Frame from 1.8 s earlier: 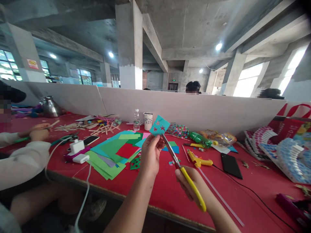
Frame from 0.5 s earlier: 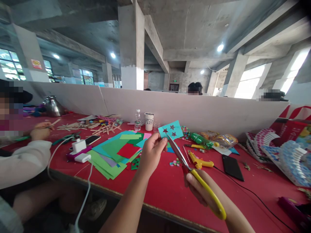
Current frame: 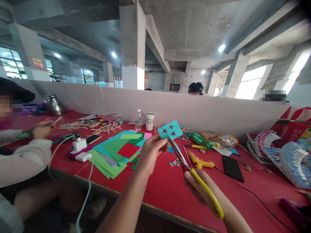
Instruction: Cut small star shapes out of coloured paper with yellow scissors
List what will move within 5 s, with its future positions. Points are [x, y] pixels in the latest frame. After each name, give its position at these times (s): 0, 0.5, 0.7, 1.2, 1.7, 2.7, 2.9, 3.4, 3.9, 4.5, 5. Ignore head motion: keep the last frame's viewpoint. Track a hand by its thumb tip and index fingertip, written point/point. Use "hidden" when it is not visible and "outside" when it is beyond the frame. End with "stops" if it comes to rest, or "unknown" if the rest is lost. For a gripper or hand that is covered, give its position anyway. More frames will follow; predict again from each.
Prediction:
turquoise paper with star cutouts: [170, 131] [170, 134] [169, 134] [169, 132] [170, 137] [169, 139] [169, 139] [168, 139] [167, 139] [168, 139] [163, 134]
left hand: [167, 139]/[167, 141] [166, 141]/[168, 144] [166, 142]/[167, 145] [165, 141]/[166, 142] [164, 143]/[165, 147] [163, 144]/[162, 150] [163, 144]/[162, 149] [163, 144]/[162, 148] [162, 145]/[161, 150] [160, 141]/[159, 146] [162, 144]/[162, 149]
right hand: [184, 170]/[188, 185] [185, 173]/[194, 188] [184, 173]/[192, 189] [182, 172]/[189, 187] [184, 177]/[192, 191] [181, 175]/[191, 190] [181, 176]/[191, 190] [181, 174]/[191, 190] [181, 174]/[190, 190] [181, 174]/[188, 190] [182, 175]/[186, 190]

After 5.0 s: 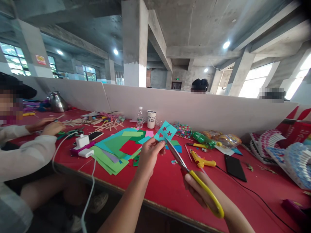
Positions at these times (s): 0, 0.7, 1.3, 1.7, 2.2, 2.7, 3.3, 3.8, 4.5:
yellow-handled scissors: [190, 172] [186, 171] [187, 171] [188, 172] [184, 172] [191, 173] [189, 173] stops
turquoise paper with star cutouts: [166, 132] [163, 132] [165, 132] [167, 133] [166, 135] [171, 140] stops
right hand: [184, 173]/[189, 188] [177, 170]/[183, 187] [179, 170]/[185, 187] [178, 171]/[187, 186] [173, 173]/[182, 185] [184, 175]/[187, 190] [182, 175]/[186, 189] stops

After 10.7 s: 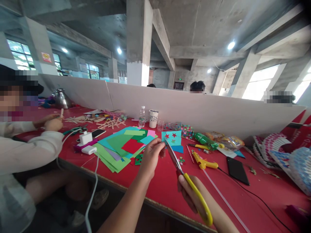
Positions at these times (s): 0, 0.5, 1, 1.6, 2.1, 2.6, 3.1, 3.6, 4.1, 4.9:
turquoise paper with star cutouts: [172, 138] [172, 139] [172, 139] [172, 140] [168, 144] [167, 145] [164, 142] [165, 145] stops
left hand: [165, 143]/[164, 150] [164, 143]/[163, 151] [164, 142]/[162, 150] [165, 143]/[163, 146] [162, 142]/[160, 143] [160, 142]/[159, 144] [161, 141]/[161, 142] [163, 142]/[163, 145] stops
right hand: [178, 173]/[180, 190] [178, 173]/[181, 191] [177, 173]/[184, 189] [175, 173]/[182, 188] [178, 175]/[184, 189] [175, 176]/[183, 190] [172, 175]/[180, 189] [176, 177]/[181, 192] stops

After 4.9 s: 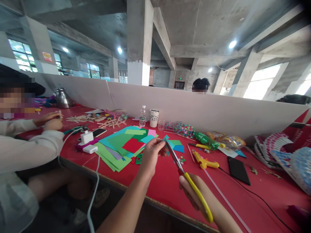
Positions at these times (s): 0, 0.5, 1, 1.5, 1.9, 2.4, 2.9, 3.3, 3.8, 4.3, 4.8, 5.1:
yellow-handled scissors: [185, 174] [185, 174] [187, 175] [188, 175] [187, 175] [188, 175] [188, 175] [187, 176] [191, 177] [189, 175] stops
turquoise paper with star cutouts: [168, 144] [168, 145] [168, 145] [167, 145] [166, 145] [167, 145] [168, 147] [168, 148] [169, 151] [168, 148] [169, 151] [173, 151]
left hand: [166, 142]/[166, 146] [165, 143]/[166, 146] [164, 143]/[165, 146] [164, 142]/[164, 147] [164, 143]/[163, 146] [164, 142]/[163, 146] [165, 142]/[164, 146] [164, 144]/[163, 148] [164, 146]/[163, 151] [164, 144]/[163, 147] [164, 147]/[163, 148] [169, 148]/[169, 151]
right hand: [178, 174]/[182, 189] [177, 172]/[181, 189] [179, 173]/[185, 190] [180, 175]/[186, 192] [179, 176]/[186, 192] [178, 178]/[186, 191] [183, 175]/[185, 191] [183, 176]/[183, 193] [184, 180]/[192, 194] [185, 176]/[187, 191] [186, 178]/[187, 193] [184, 175]/[185, 190]

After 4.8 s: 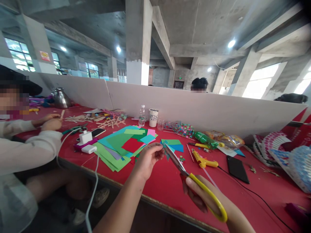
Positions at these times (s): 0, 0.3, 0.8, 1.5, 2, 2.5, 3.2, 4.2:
turquoise paper with star cutouts: [168, 150] [172, 150] [172, 153] [161, 142] [167, 143] [173, 148] [175, 151] [177, 154]
left hand: [163, 146]/[162, 147] [168, 147]/[168, 151] [167, 149]/[167, 151] [156, 141]/[155, 142] [161, 144]/[160, 143] [164, 146]/[163, 147] [167, 148]/[166, 149] [169, 147]/[170, 149]
right hand: [185, 177]/[186, 193] [183, 174]/[184, 190] [186, 178]/[185, 194] [189, 181]/[186, 198] [186, 176]/[187, 191] [186, 177]/[188, 191] [186, 176]/[188, 191] [181, 175]/[180, 191]

